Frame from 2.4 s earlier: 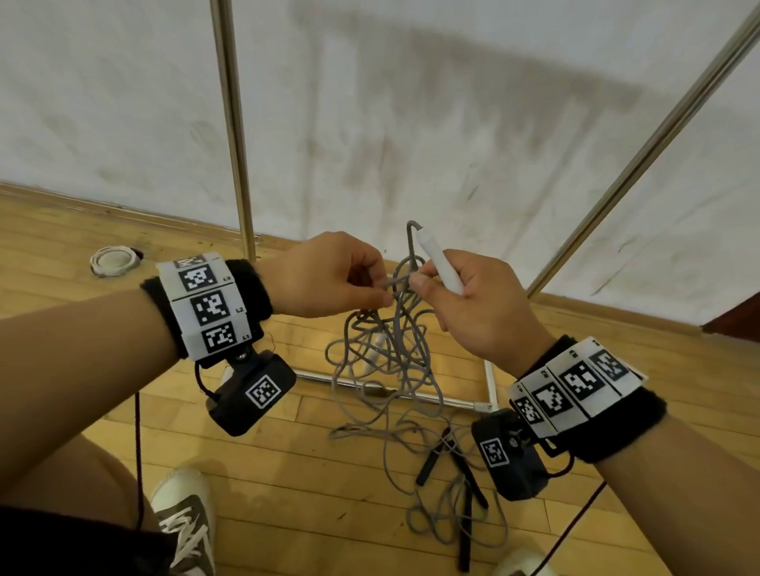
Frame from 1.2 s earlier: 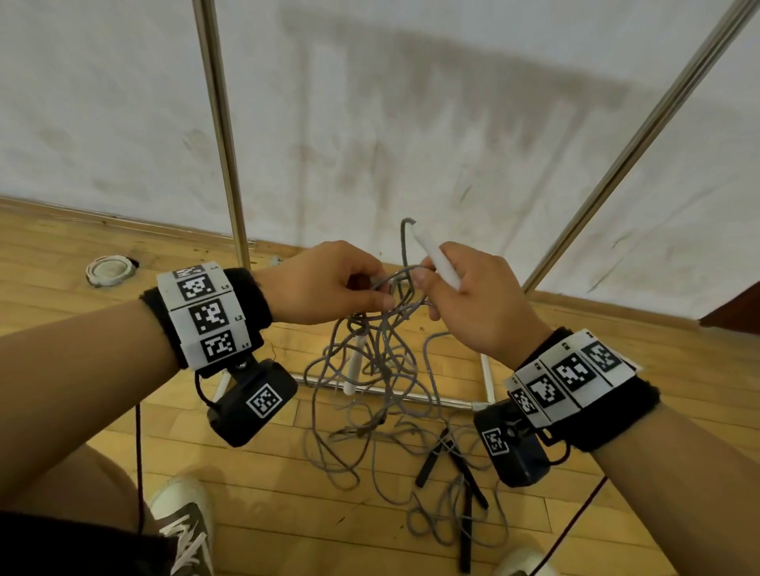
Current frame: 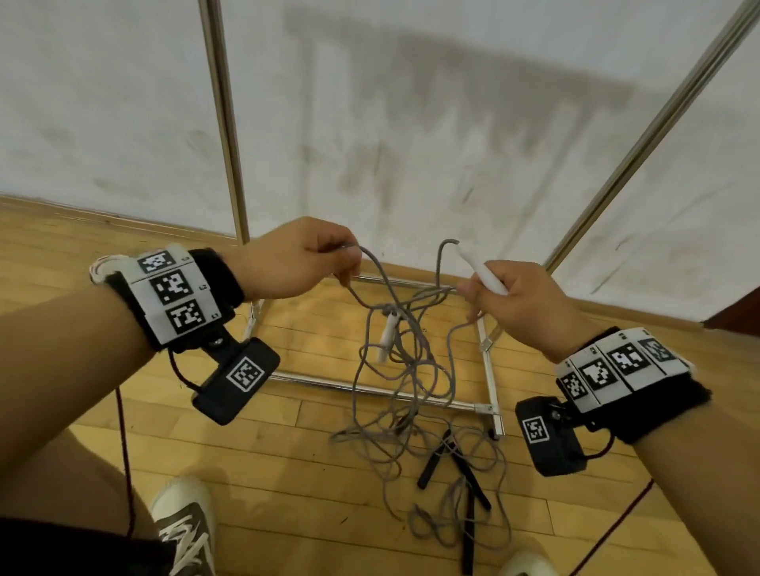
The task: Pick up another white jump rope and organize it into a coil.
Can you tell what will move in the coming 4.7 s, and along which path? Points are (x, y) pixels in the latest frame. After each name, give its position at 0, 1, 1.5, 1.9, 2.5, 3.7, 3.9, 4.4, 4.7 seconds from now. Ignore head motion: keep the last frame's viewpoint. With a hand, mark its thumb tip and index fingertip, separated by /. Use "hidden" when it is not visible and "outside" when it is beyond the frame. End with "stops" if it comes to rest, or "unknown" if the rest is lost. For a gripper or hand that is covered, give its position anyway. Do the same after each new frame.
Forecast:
white-handled jump rope with grey cord: (406, 315) (408, 307) (407, 314) (421, 315) (426, 315) (437, 305) (448, 301) (436, 308) (434, 312)
black-handled jump rope with grey cord: (401, 418) (397, 413) (375, 403) (420, 414) (409, 404) (410, 375) (422, 394) (429, 379) (404, 379)
left hand: (360, 248)/(358, 273) (368, 255)/(371, 281) (338, 245)/(354, 247) (369, 227)/(376, 252) (340, 214)/(346, 251) (342, 206)/(352, 231) (335, 223)/(340, 237) (312, 188)/(327, 219) (338, 186)/(314, 221)
right hand: (458, 279)/(471, 305) (443, 258)/(444, 277) (461, 284)/(470, 298) (480, 274)/(481, 287) (480, 283)/(488, 298) (499, 285)/(506, 302) (516, 278)/(517, 293) (505, 288)/(510, 304) (505, 292)/(513, 311)

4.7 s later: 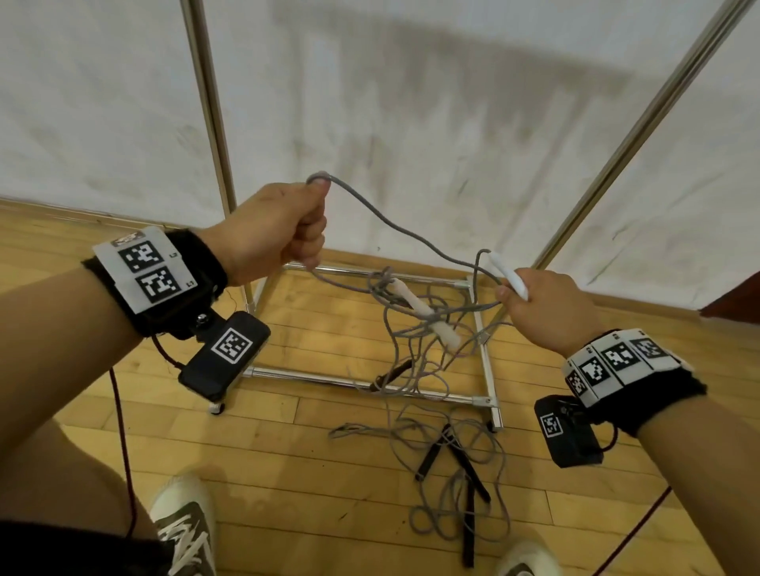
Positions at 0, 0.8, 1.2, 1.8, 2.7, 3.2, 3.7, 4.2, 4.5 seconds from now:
white-handled jump rope with grey cord: (427, 306) (415, 325) (384, 323) (412, 302) (410, 285) (409, 290) (387, 303) (398, 283) (399, 282)
black-handled jump rope with grey cord: (398, 375) (388, 384) (359, 422) (404, 373) (325, 371) (340, 421) (325, 409) (345, 351) (351, 405)
left hand: (326, 180)/(301, 216) (346, 281)/(348, 272) (410, 302)/(403, 298) (380, 304)/(382, 249) (357, 298)/(358, 300) (375, 279)/(369, 298) (400, 307)/(379, 308) (361, 279)/(375, 269) (353, 279)/(382, 266)
right hand: (499, 284)/(508, 304) (455, 300)/(466, 307) (394, 276)/(405, 285) (442, 248)/(450, 262) (471, 222)/(481, 237) (460, 271)/(455, 251) (409, 270)/(428, 285) (464, 240)/(469, 256) (470, 245)/(476, 260)

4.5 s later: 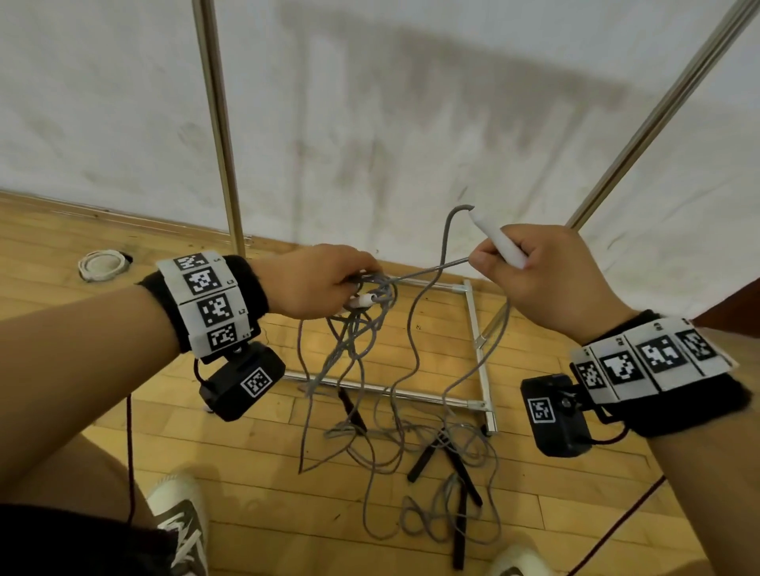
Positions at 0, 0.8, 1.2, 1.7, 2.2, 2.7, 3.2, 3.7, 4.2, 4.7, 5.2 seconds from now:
white-handled jump rope with grey cord: (401, 285) (401, 272) (407, 276) (422, 301) (436, 286) (399, 310) (383, 285) (389, 293) (385, 310) (395, 300) (396, 307)
black-handled jump rope with grey cord: (350, 406) (372, 354) (357, 346) (397, 413) (336, 390) (357, 411) (342, 381) (345, 383) (370, 397) (368, 390) (368, 381)
left hand: (355, 281)/(384, 269) (308, 263)/(337, 249) (305, 265)/(316, 265) (429, 323)/(428, 324) (343, 308)/(346, 317) (402, 270)/(396, 286) (356, 299)/(369, 284) (358, 301)/(363, 267) (375, 296)/(382, 269) (360, 294)/(371, 263) (382, 277)/(387, 269)
right hand: (472, 251)/(478, 266) (508, 249)/(511, 261) (518, 237)/(520, 252) (439, 223)/(443, 237) (544, 214)/(544, 227) (413, 285)/(422, 301) (430, 233)/(430, 253) (474, 257)/(464, 250) (385, 297)/(394, 300) (415, 269)/(441, 288) (386, 296)/(390, 297)

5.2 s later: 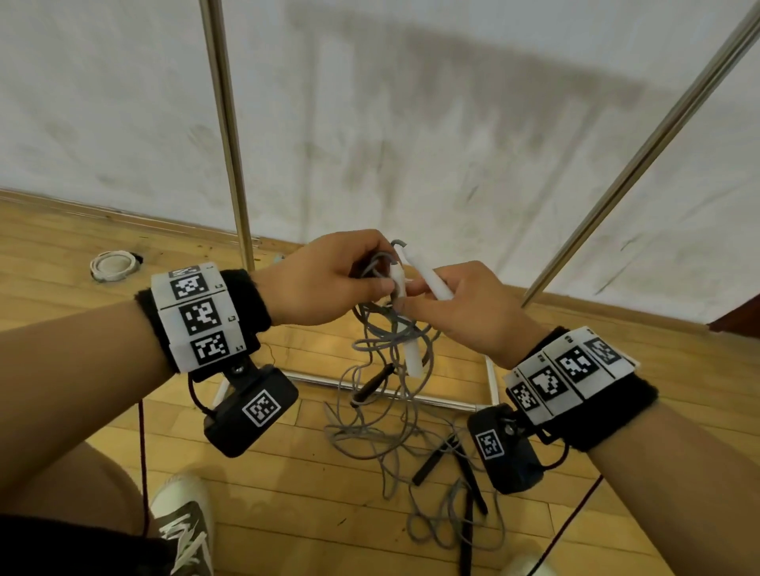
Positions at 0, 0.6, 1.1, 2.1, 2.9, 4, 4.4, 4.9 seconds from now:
white-handled jump rope with grey cord: (404, 311) (398, 304) (398, 295) (396, 309) (406, 314) (426, 311) (424, 312) (418, 324)
black-handled jump rope with grey cord: (374, 387) (383, 381) (374, 388) (382, 391) (391, 400) (409, 395) (392, 393) (401, 407)
left hand: (389, 281)/(394, 273) (375, 247)/(370, 251) (343, 211)/(327, 202) (376, 290)/(382, 288) (375, 315)/(386, 301) (378, 311)/(381, 296) (364, 320)/(391, 314) (368, 338)/(377, 324)
right hand: (393, 300)/(398, 302) (401, 307)/(400, 311) (416, 307)/(428, 307) (431, 288)/(448, 301) (423, 290)/(427, 306) (471, 265)/(475, 294) (449, 279)/(464, 309) (439, 293)/(454, 320)

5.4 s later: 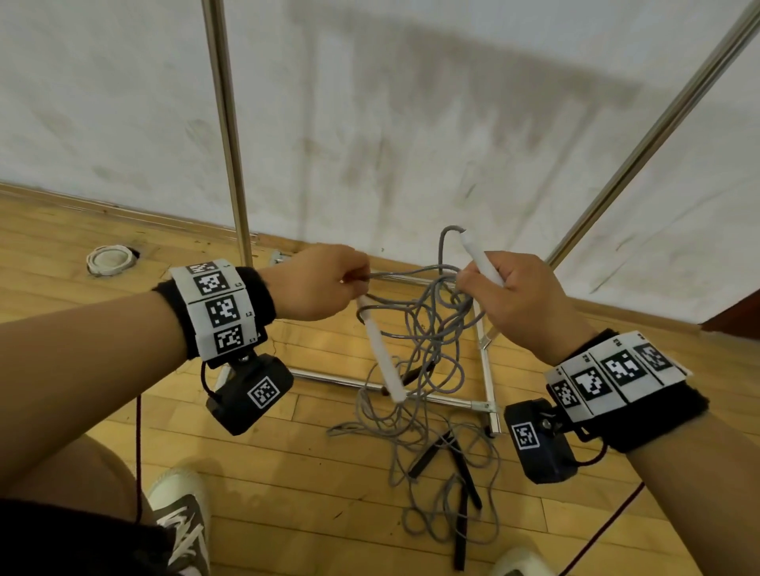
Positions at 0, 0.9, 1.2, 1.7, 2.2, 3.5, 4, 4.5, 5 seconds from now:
white-handled jump rope with grey cord: (427, 309) (409, 318) (400, 320) (442, 292) (418, 299) (412, 277) (411, 252) (458, 263) (403, 294)
black-handled jump rope with grey cord: (410, 380) (385, 402) (356, 411) (335, 410) (340, 424) stops
left hand: (367, 279)/(364, 288) (394, 275)/(390, 279) (415, 320)/(407, 320) (336, 314)/(326, 330) (408, 257)/(408, 276) (393, 236)/(387, 259) (352, 280)/(338, 299) (329, 268)/(331, 281) (392, 247)/(390, 250)
right hand: (458, 269)/(473, 297) (411, 296)/(425, 314) (414, 271)/(428, 292) (547, 204)/(539, 225) (438, 276)/(439, 261) (424, 273)/(425, 252) (466, 217)/(460, 237) (499, 226)/(499, 229) (427, 262)/(424, 265)

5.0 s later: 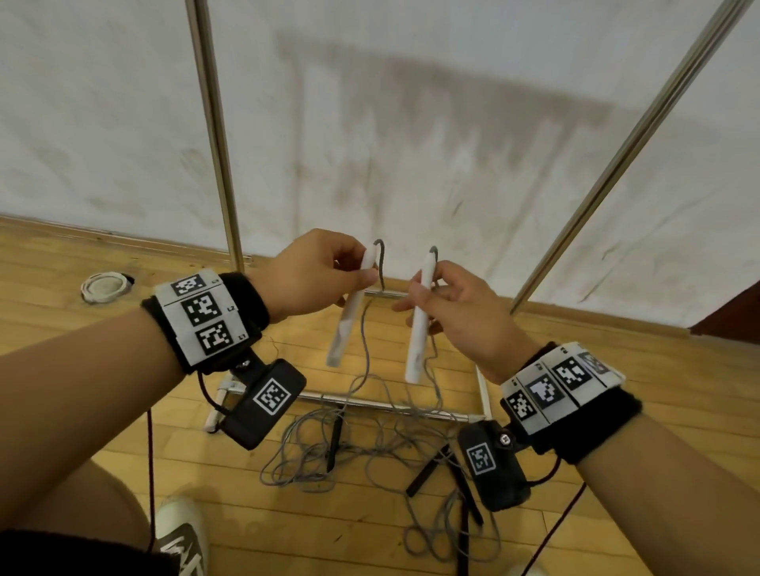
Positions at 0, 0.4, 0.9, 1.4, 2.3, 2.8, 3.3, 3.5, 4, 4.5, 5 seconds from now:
white-handled jump rope with grey cord: (389, 315) (391, 317) (438, 261) (445, 247) (414, 226) (419, 215) (441, 265) (439, 352) (396, 325) (402, 241) (434, 289)
left hand: (377, 271)/(376, 273) (405, 273)/(407, 270) (421, 289)/(415, 300) (407, 272)/(413, 280) (392, 255)/(403, 266) (405, 233)/(398, 261) (415, 284)/(400, 305) (411, 360)/(386, 367) (390, 336)/(365, 348) (387, 263)/(372, 284) (403, 311)/(402, 322)
right hand: (411, 284)/(409, 286) (388, 299)/(391, 281) (435, 238)/(440, 233) (467, 254)/(486, 226) (404, 270)/(399, 253) (396, 266)/(406, 277) (431, 316)/(431, 334) (438, 336)/(447, 348) (396, 299)/(401, 329) (406, 294)/(395, 293) (409, 336)/(396, 341)

